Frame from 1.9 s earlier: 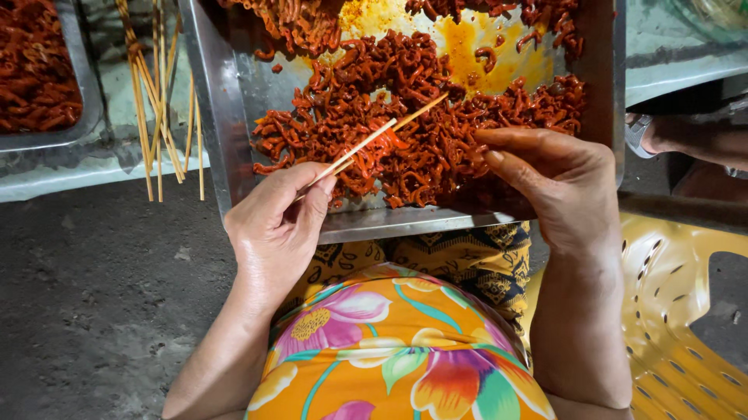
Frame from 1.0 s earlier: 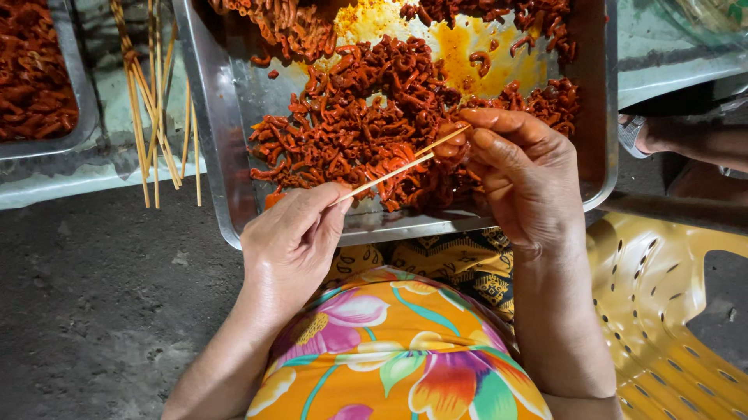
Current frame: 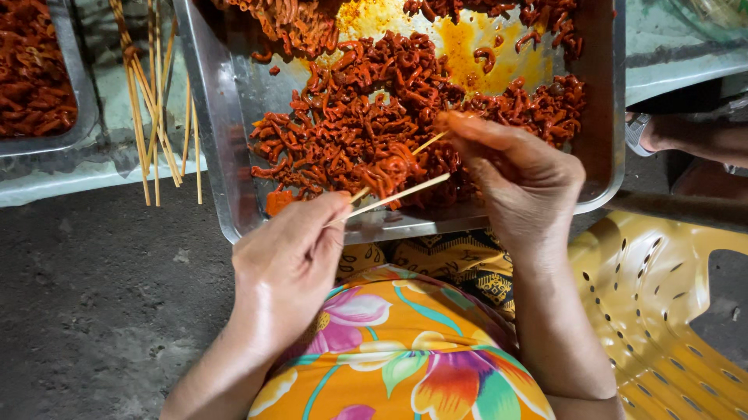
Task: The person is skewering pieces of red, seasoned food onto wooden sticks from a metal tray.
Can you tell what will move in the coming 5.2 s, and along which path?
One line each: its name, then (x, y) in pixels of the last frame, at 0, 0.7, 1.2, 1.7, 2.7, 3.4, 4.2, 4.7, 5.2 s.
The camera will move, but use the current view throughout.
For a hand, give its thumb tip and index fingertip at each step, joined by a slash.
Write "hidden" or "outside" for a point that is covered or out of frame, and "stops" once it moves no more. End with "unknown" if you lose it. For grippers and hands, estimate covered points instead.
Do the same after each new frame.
pair of wooden skewers with red food: (389, 182) (394, 178) (392, 178) (389, 177) (402, 177) (365, 144) (363, 147) (384, 160) (397, 177)
red seasoned food piece: (446, 124) (461, 123) (465, 120) (462, 121) (420, 149) hidden hidden hidden hidden
red seasoned food piece: hidden hidden hidden hidden hidden hidden (461, 155) (477, 144) (483, 131)
left hand: (343, 215)/(340, 199) (349, 211)/(345, 201) (348, 210)/(343, 200) (345, 207)/(340, 197) (355, 209)/(351, 194) (327, 186)/(320, 170) (325, 187)/(316, 172) (338, 195)/(336, 180) (353, 197)/(349, 187)
right hand: (462, 149)/(465, 124) (492, 121)/(466, 107) (490, 125)/(486, 104) (490, 138)/(487, 117) (447, 163)/(443, 144) (587, 141)/(595, 119) (476, 152)/(480, 138) (506, 138)/(502, 120) (498, 134)/(502, 115)

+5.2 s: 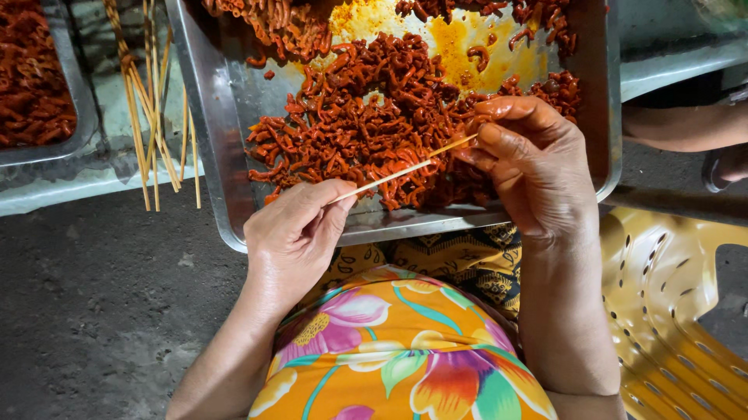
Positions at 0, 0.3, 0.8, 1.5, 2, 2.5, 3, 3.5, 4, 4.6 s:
pair of wooden skewers with red food: (394, 174) (393, 174) (390, 171) (391, 173) (404, 174) (368, 137) (370, 141) (372, 144) (394, 171) (386, 164)
red seasoned food piece: (479, 126) (478, 124) (468, 125) (460, 126) (419, 150) hidden hidden hidden hidden hidden
red seasoned food piece: hidden hidden hidden hidden hidden hidden hidden (482, 153) (471, 131) (463, 125)
left hand: (350, 194)/(345, 185) (350, 195)/(346, 183) (346, 196)/(344, 184) (347, 192)/(342, 182) (359, 198)/(358, 187) (326, 183)/(318, 170) (328, 183)/(322, 170) (332, 185)/(323, 173) (348, 195)/(344, 185) (345, 192)/(338, 182)
right hand: (494, 129)/(498, 109) (499, 129)/(503, 109) (492, 131)/(497, 112) (477, 139)/(485, 122) (449, 153)/(446, 133) (553, 141)/(567, 123) (483, 158)/(496, 135) (499, 160)/(499, 142) (499, 128)/(497, 114) (489, 131)/(496, 118)

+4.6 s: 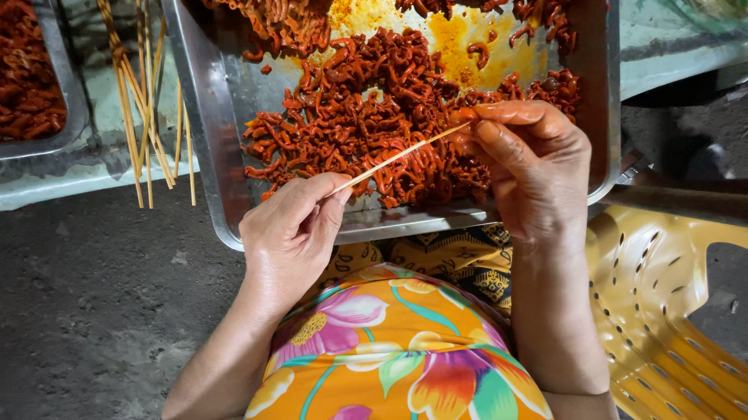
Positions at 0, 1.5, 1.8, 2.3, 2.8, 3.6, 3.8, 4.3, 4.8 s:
pair of wooden skewers with red food: (388, 162) (374, 142) (375, 143) (368, 140) (386, 156) (391, 161) (392, 163) (385, 158) (378, 148)
red seasoned food piece: hidden hidden hidden (484, 152) (466, 138) (472, 125) (465, 120) (419, 125) hidden
left hand: (346, 190)/(339, 180) (331, 186)/(324, 173) (331, 186)/(324, 171) (328, 186)/(319, 171) (339, 190)/(333, 179) (348, 189)/(344, 179) (349, 191)/(345, 180) (345, 189)/(340, 179) (333, 187)/(327, 174)
right hand: (492, 130)/(499, 117) (512, 150)/(519, 132) (496, 169)/(502, 153) (497, 153)/(501, 133) (487, 143)/(485, 116) (491, 136)/(499, 111) (482, 136)/(491, 111) (444, 165)/(437, 132) (548, 118)/(554, 91)

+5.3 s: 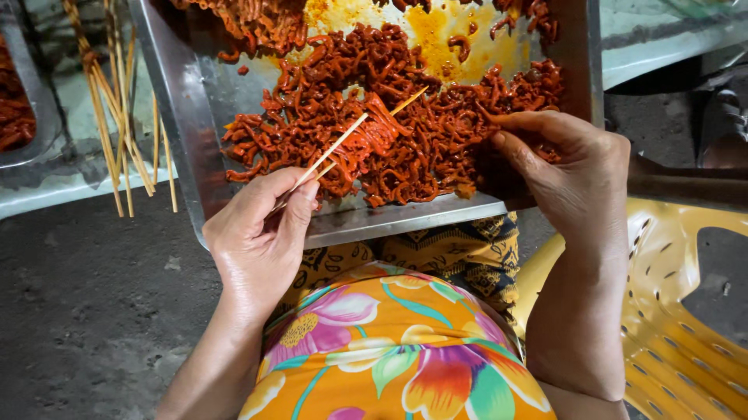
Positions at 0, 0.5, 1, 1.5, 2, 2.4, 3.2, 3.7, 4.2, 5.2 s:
pair of wooden skewers with red food: (351, 140) (343, 138) (349, 138) (344, 137) (340, 137) (321, 130) (346, 140) (366, 163) (359, 160) (363, 151)
red seasoned food piece: hidden hidden hidden hidden hidden hidden (465, 123) (445, 118) (431, 111) hidden
left hand: (311, 186)/(304, 172) (306, 186)/(297, 173) (312, 183)/(302, 170) (305, 184)/(295, 169) (301, 184)/(295, 170) (284, 177)/(277, 164) (303, 184)/(293, 171) (327, 189)/(323, 179) (320, 193)/(315, 183) (317, 192)/(314, 178)
right hand: (499, 136)/(505, 118) (487, 162)/(486, 146) (445, 163)/(427, 135) (501, 127)/(500, 102) (452, 150)/(453, 132) (477, 126)/(482, 103) (487, 121)/(480, 104) (467, 124)/(465, 103) (451, 129)/(456, 108) (588, 125)/(597, 97)

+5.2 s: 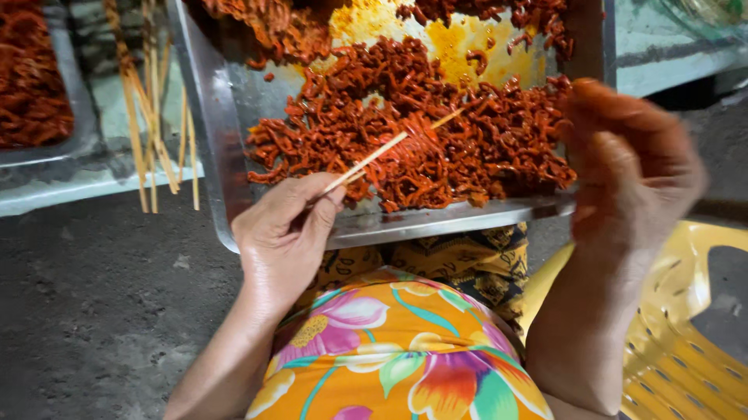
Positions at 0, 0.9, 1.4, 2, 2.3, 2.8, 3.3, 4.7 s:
right hand: (604, 136)/(613, 109) (454, 114)/(470, 104) (498, 132)/(492, 120) (446, 188)/(446, 155) (456, 163)/(456, 144) (530, 132)/(533, 120) (541, 123)/(544, 109) (547, 106)/(549, 94)

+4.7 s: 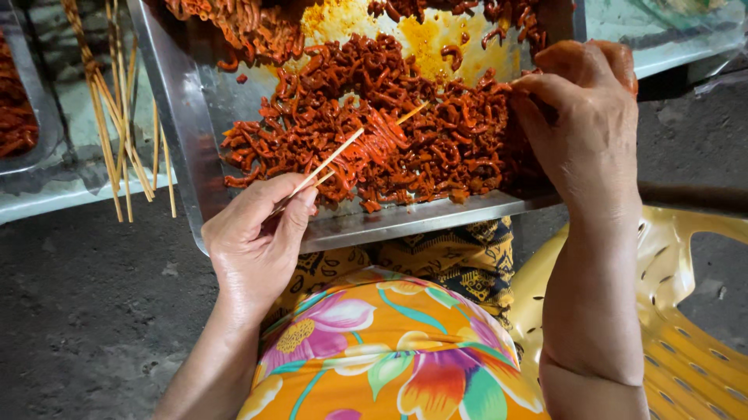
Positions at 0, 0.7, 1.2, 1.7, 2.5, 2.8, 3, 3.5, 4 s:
pair of wooden skewers with red food: (351, 148) (361, 166) (370, 173) (368, 172) (365, 173) (366, 174) (369, 175) (371, 175) (366, 167)
red seasoned food piece: hidden (464, 123) (444, 128) (440, 128) (435, 125) (436, 125) (433, 125) (421, 125) (425, 128)
left hand: (310, 194)/(303, 179) (318, 201)/(318, 188) (327, 200)/(324, 188) stops
right hand: (522, 100)/(522, 89) (496, 131)/(501, 116) (468, 113)/(467, 100) (458, 120)/(463, 105) (462, 126)/(468, 113) (458, 132)/(467, 118) (457, 133)/(463, 116) (450, 137)/(453, 107) (463, 106)/(460, 91)

